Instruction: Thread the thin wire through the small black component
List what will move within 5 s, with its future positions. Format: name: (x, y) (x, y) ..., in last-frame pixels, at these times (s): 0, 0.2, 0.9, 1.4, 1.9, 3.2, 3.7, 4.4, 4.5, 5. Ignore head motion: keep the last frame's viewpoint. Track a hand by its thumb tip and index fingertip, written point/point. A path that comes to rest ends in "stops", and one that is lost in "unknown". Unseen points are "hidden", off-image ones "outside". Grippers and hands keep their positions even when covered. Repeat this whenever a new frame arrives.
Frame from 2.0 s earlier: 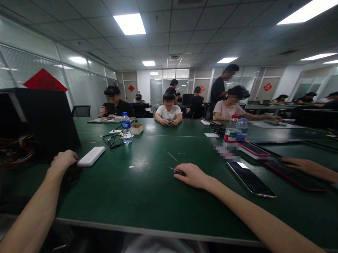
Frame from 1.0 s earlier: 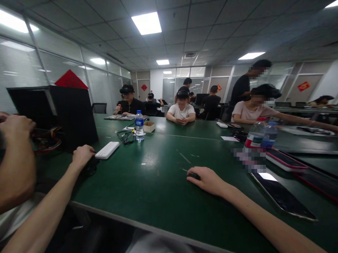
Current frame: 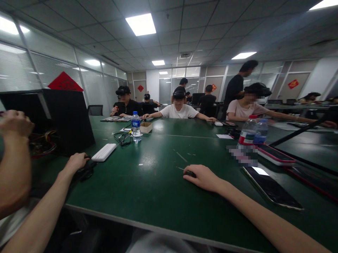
small black component: hidden hidden (91, 168) (92, 166) hidden (164, 162) (166, 170) (166, 173) stops
thin metal wire tool with black handle: (189, 173) (189, 173) (189, 173) (190, 174) (190, 172) (189, 173) (188, 174) (185, 176) (184, 176) (182, 178)

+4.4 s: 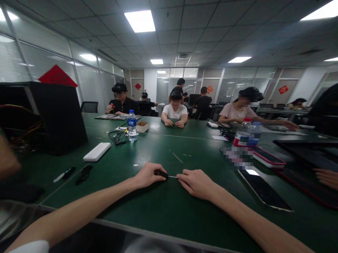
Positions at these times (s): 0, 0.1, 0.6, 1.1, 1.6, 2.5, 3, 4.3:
right hand: (180, 181)/(178, 180) (180, 182)/(179, 181) (178, 184)/(178, 182) (178, 180)/(178, 181) (180, 179)/(181, 183) (180, 180)/(183, 183) (180, 180)/(182, 182) (174, 178)/(177, 182)

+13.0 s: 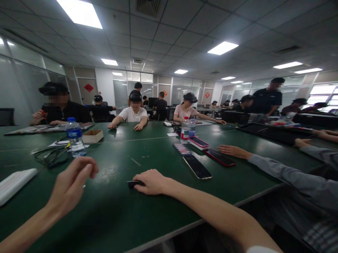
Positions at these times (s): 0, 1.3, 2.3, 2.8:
small black component: (133, 184) (125, 178) stops
left hand: (96, 167)/(99, 166) (123, 181)/(126, 177) (124, 181)/(126, 177) (125, 182)/(124, 180)
right hand: (135, 188)/(134, 183) (139, 177)/(135, 172) (142, 177)/(142, 176) (142, 178)/(142, 178)

